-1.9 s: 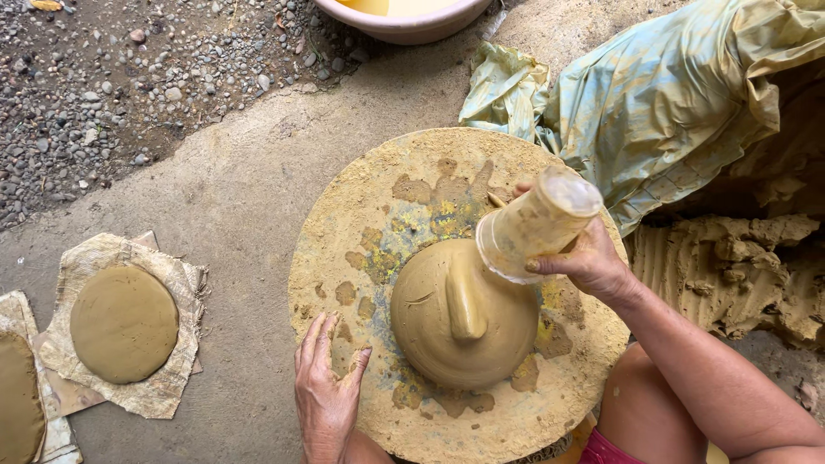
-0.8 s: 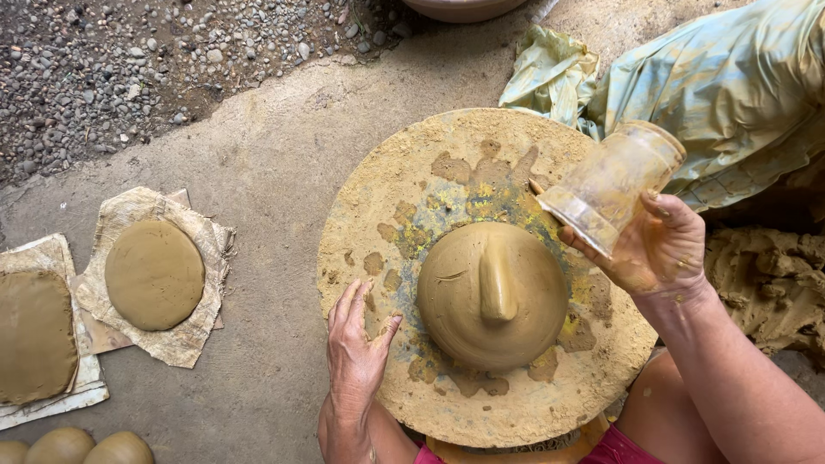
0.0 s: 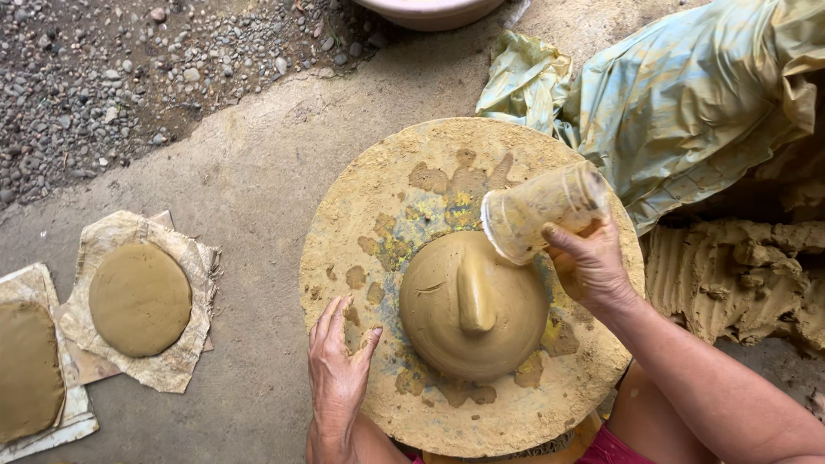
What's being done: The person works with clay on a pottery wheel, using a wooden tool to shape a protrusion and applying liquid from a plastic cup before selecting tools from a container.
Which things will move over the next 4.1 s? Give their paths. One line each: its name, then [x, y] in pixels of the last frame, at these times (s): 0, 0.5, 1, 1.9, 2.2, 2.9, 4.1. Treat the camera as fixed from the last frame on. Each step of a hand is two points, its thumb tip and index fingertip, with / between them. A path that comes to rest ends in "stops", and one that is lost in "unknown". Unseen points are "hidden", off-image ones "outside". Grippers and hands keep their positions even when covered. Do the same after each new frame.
clay-smeared clear plastic cup: [544, 213] [534, 222] [554, 209] [542, 210] [530, 210] [533, 226] [530, 231]
left hand: [380, 329]/[343, 297] [380, 332]/[343, 298] [379, 331]/[343, 297] [490, 275]/[466, 197] [501, 259]/[492, 184] [499, 266]/[503, 188] [502, 272]/[504, 194]
right hand: [548, 232]/[569, 180] [523, 260]/[545, 195] [532, 235]/[548, 186] [520, 245]/[553, 177] [537, 262]/[536, 196] [523, 265]/[526, 209] [525, 267]/[530, 202]

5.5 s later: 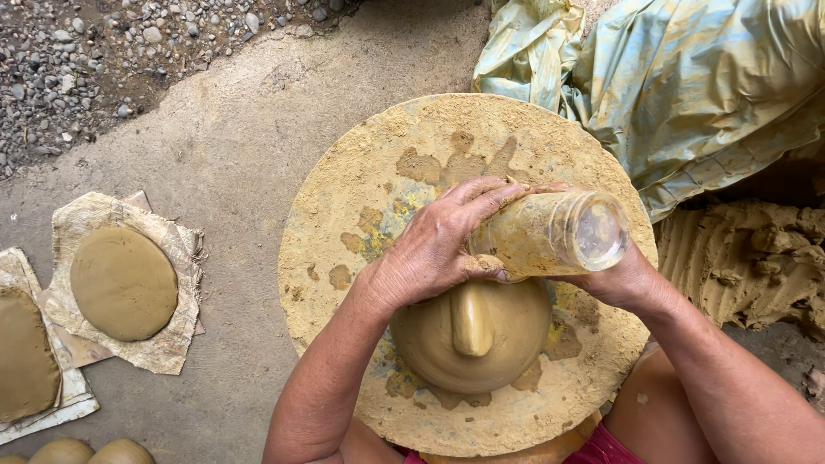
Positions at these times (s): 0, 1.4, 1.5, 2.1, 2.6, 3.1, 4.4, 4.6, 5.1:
clay-smeared clear plastic cup: [548, 233] [544, 238] [543, 239] [533, 245] [584, 214] [240, 187] hidden hidden hidden
pointed wooden modeling tool: hidden [527, 193] [527, 193] [527, 193] [527, 193] [527, 193] [592, 446] outside outside
left hand: [502, 284]/[521, 184] [486, 276]/[525, 191] [482, 276]/[523, 194] [487, 278]/[522, 198] [534, 288]/[555, 148] [303, 238]/[219, 187] [373, 431]/[380, 414] outside/[515, 459] outside
right hand: [531, 271]/[540, 193] [529, 277]/[536, 198] [529, 277]/[536, 198] [527, 279]/[532, 203] [553, 266]/[573, 182] [570, 202]/[572, 170] [582, 379]/[574, 349] [546, 439]/[545, 416] outside

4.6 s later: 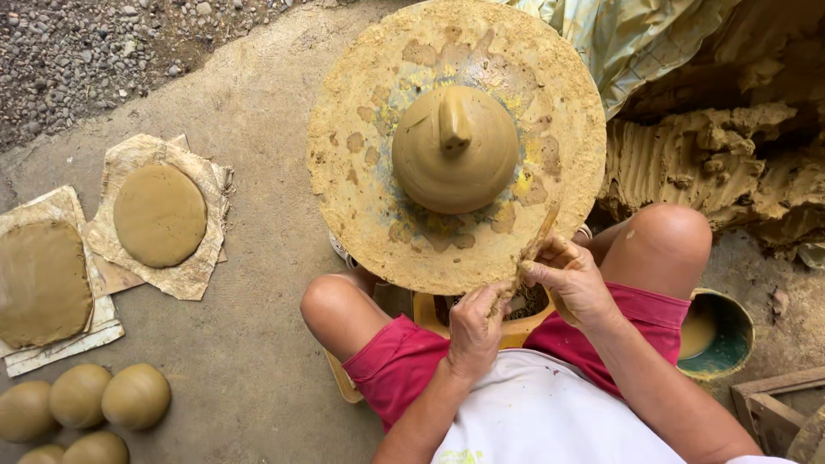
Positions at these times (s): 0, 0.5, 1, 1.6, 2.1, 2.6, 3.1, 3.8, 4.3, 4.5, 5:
clay-smeared clear plastic cup: hidden hidden [350, 327] [350, 327] [361, 337] [307, 356] [344, 411] [526, 310] [535, 316] [475, 304] [289, 337]
pointed wooden modeling tool: [531, 255] [489, 325] [264, 420] [363, 395] hidden hidden hidden [424, 291] [500, 289] [410, 294] [246, 378]
tan rectangular tool container: [343, 380] [343, 380] [343, 380] [353, 356] [356, 356] [329, 368] [289, 406] [498, 275] stops
round yellow lid: hidden hidden [342, 358] [342, 358] [345, 353] [320, 349] [277, 342] [531, 252] [531, 252] [515, 246] [507, 264]
flat clay-stained scraper: hidden hidden hidden [363, 370] hidden hidden hidden [463, 266] [458, 266] [458, 271] [457, 283]
left hand: [509, 301]/[504, 285] [484, 336]/[475, 303] [290, 393]/[282, 389] [377, 374]/[379, 385] [370, 369]/[381, 373] [346, 382]/[352, 383] [271, 461]/outside [438, 295]/[426, 284] [495, 285]/[481, 273] [427, 293]/[422, 287] [278, 363]/[247, 351]
right hand: [530, 267]/[528, 251] [522, 322]/[518, 310] [614, 307]/[613, 294] [615, 313]/[614, 304] [656, 297]/[659, 290] [683, 299]/[686, 286] [560, 321]/[545, 277] [558, 307]/[563, 264] [566, 317]/[567, 275] [569, 321]/[566, 277] [558, 322]/[554, 281]

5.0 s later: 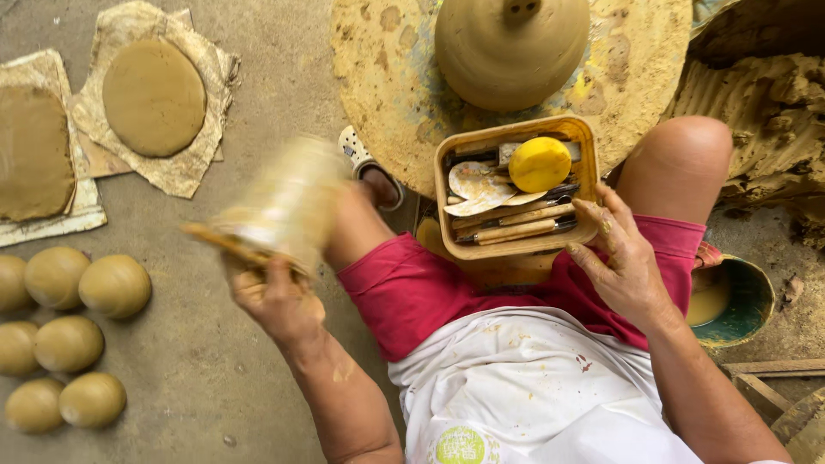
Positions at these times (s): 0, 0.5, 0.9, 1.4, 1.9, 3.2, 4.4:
pointed wooden modeling tool: [235, 246] [325, 208] [360, 193] [415, 222] [474, 187] [442, 173] [376, 200]
round yellow lid: [540, 165] [540, 165] [540, 165] [540, 165] [540, 165] [541, 223] [540, 206]
flat clay-stained scraper: [478, 186] [478, 186] [478, 186] [478, 186] [474, 194] [480, 163] [438, 164]
left hand: [270, 243]/[238, 223] [384, 211]/[383, 209] [377, 199]/[379, 195] [441, 225]/[428, 206] [451, 190]/[456, 180] [449, 170]/[446, 163] [401, 189]/[397, 182]
right hand: [571, 248]/[576, 202] [569, 248]/[568, 206] [568, 249]/[566, 206] [571, 251]/[570, 209] [576, 251]/[566, 210] [552, 242]/[551, 218] [537, 230]/[538, 191]

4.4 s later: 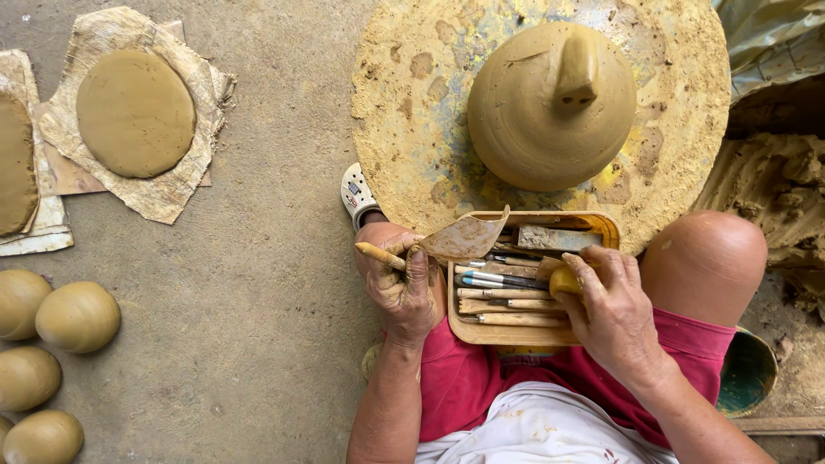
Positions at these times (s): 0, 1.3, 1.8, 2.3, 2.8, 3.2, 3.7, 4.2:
round yellow lid: [565, 280] [565, 294] hidden hidden hidden hidden hidden [594, 283]
short gray tube: [559, 240] [559, 269] [549, 260] [540, 251] [538, 252] [532, 297] [525, 293] hidden
right hand: [557, 298]/[562, 259] [559, 332]/[543, 303] [523, 273]/[516, 251] [541, 281]/[537, 254] [535, 301]/[540, 242] [531, 318]/[527, 281] [514, 295]/[517, 280] [527, 272]/[520, 259]

